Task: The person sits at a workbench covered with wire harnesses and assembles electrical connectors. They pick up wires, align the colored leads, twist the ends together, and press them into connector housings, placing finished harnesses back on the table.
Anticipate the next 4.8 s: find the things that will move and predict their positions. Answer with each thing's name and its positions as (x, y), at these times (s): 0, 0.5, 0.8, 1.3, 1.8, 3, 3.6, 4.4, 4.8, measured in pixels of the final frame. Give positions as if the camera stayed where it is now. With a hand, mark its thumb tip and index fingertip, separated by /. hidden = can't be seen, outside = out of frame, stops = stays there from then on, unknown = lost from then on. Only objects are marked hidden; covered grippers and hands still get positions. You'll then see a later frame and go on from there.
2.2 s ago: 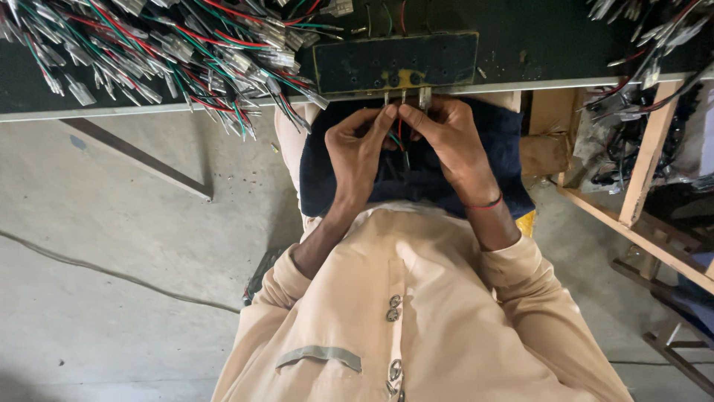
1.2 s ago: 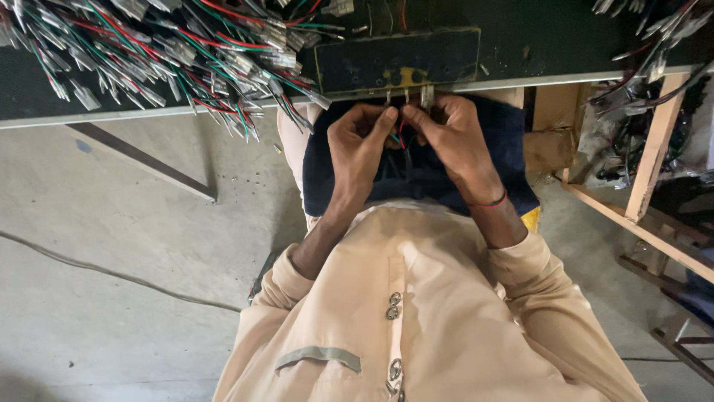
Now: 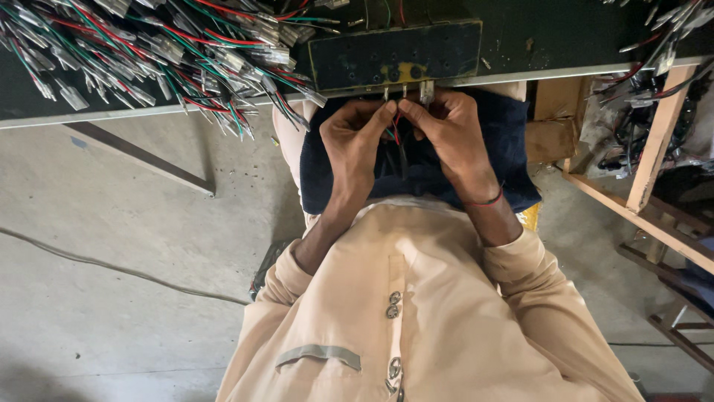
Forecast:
black wire harness with colored leads: (402, 151) (402, 150) (404, 149) (400, 151) (400, 150) (390, 148) (388, 139) (370, 158) (360, 152)
left hand: (391, 104)/(389, 104) (373, 119)/(356, 107) (376, 111)/(381, 110) (377, 101)/(382, 104) (379, 99)/(382, 103) (375, 105)/(378, 106) (370, 95)/(375, 97) (477, 151)/(487, 115) (454, 179)/(459, 171)
right hand: (398, 98)/(396, 103) (398, 97)/(397, 103) (400, 98)/(398, 102) (398, 98)/(394, 100) (397, 97)/(394, 99) (403, 107)/(391, 104) (392, 115)/(362, 104) (500, 122)/(506, 116) (387, 79)/(400, 77)

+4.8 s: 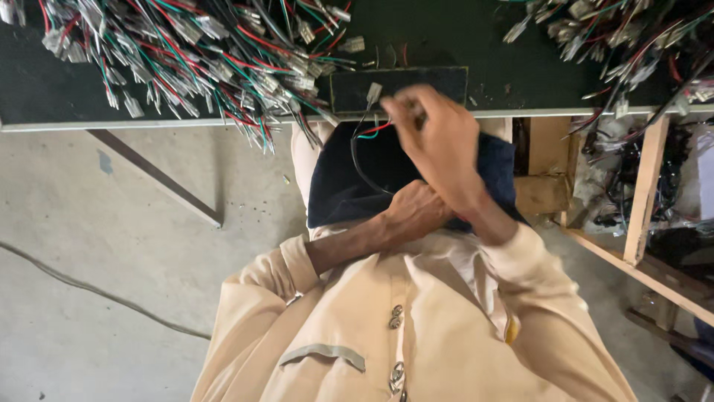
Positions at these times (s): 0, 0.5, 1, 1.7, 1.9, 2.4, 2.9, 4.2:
black wire harness with colored leads: (366, 181) (381, 175) (378, 178) (374, 180) (374, 177) (381, 193) (383, 187) (393, 183)
left hand: (451, 210)/(456, 204) (446, 213)/(447, 209) (448, 212)/(450, 209) (439, 219)/(447, 205) (407, 242)/(426, 227) (401, 135)/(401, 130) (395, 128)/(394, 127) (393, 140)/(385, 134)
right hand: (392, 109)/(403, 109) (423, 128)/(424, 132) (422, 138)/(410, 134) (425, 130)/(407, 136) (421, 134)/(408, 144) (403, 145)/(396, 154) (396, 145)/(390, 144) (403, 136)/(395, 145)

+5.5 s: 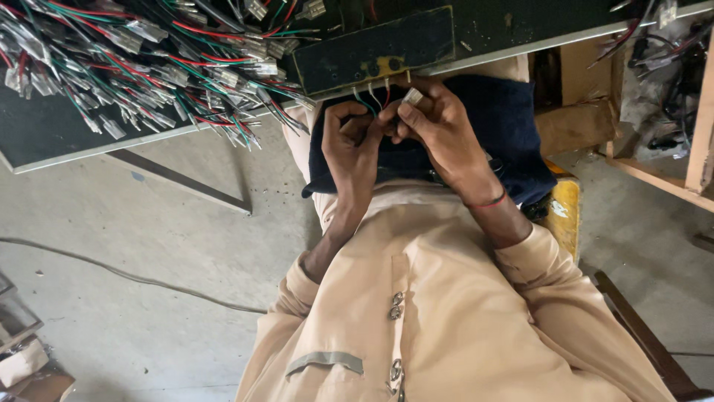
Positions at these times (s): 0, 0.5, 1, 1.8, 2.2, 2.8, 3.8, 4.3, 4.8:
black wire harness with colored leads: (383, 121) (387, 120) (390, 122) (390, 123) (392, 121) (392, 121) (392, 147) stops
metal keys with black heads: hidden hidden hidden hidden hidden hidden (538, 148) (527, 153) (688, 80)
left hand: (381, 116)/(364, 108) (383, 114)/(362, 109) (396, 121)/(369, 109) (393, 123)/(367, 110) (395, 123)/(367, 113) (399, 110)/(372, 102) (520, 152)/(505, 142) (513, 159)/(501, 148) (509, 130)/(478, 136)
right hand: (404, 101)/(398, 90) (411, 96)/(395, 97) (417, 80)/(405, 89) (417, 96)/(405, 94) (420, 86)/(409, 83) (472, 180)/(466, 155) (550, 158)/(551, 140) (539, 164)/(545, 147) (622, 94)/(631, 74)

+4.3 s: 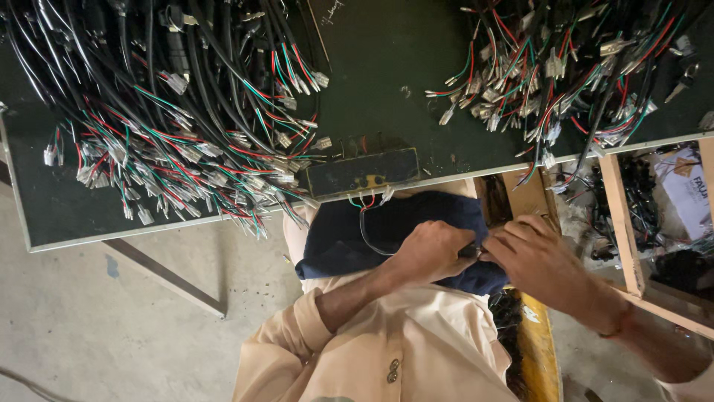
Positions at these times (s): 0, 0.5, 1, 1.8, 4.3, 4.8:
black wire harness with colored leads: (374, 247) (374, 241) (367, 237) (357, 230) hidden hidden
metal keys with black heads: (482, 251) (557, 200) (467, 224) (429, 217) hidden hidden
left hand: (473, 257)/(462, 248) (464, 232)/(442, 236) (447, 239)/(435, 234) (421, 224)/(420, 209) (380, 290)/(389, 272) (380, 239)/(388, 190)
right hand: (493, 260)/(496, 247) (526, 207)/(530, 195) (460, 217)/(467, 209) (434, 222)/(436, 192) unknown

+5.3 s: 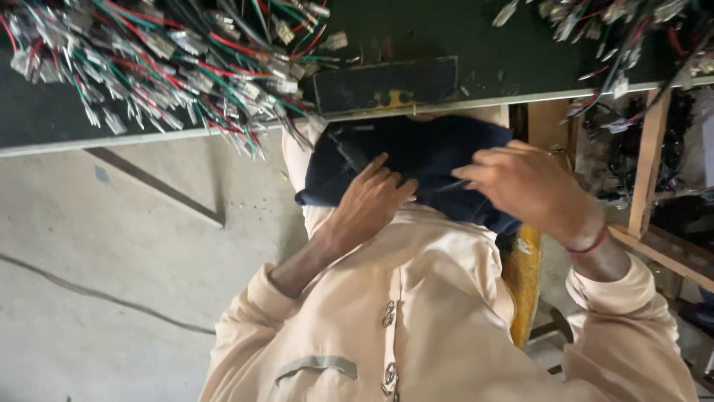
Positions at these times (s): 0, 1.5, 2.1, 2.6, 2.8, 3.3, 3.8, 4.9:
black wire harness with colored leads: (430, 190) (401, 180) (397, 174) (403, 175) stops
left hand: (399, 194)/(411, 181) (396, 158)/(404, 167) (386, 142)/(390, 146) (382, 139)/(385, 138) (388, 137)/(391, 136) (396, 132)/(396, 138) (396, 132)/(397, 136) (394, 125)/(402, 134)
right hand: (475, 186)/(458, 176) (421, 167)/(421, 155) (418, 138)/(409, 133) (415, 117)/(410, 120) (430, 103)/(415, 109) (416, 117)/(406, 122) stops

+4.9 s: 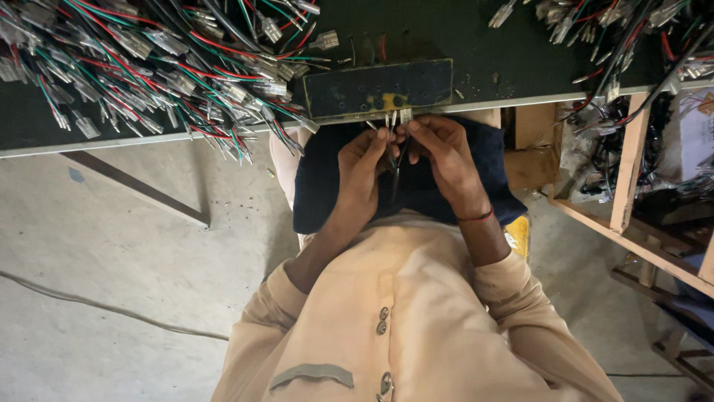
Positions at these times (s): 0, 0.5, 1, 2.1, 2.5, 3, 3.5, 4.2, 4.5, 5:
left hand: (385, 127)/(394, 135) (387, 119)/(394, 126) (391, 126)/(394, 128) (375, 124)/(381, 126) (382, 127)/(385, 135) (379, 125)/(383, 132) (374, 114)/(376, 117) (376, 134)/(366, 138) (364, 136)/(356, 140) (365, 138)/(357, 142)
right hand: (411, 119)/(398, 126) (409, 116)/(396, 124) (407, 117)/(396, 126) (405, 117)/(392, 120) (405, 116)/(393, 122) (411, 126)/(400, 132) (394, 130)/(385, 134) (382, 119)/(376, 121) stops

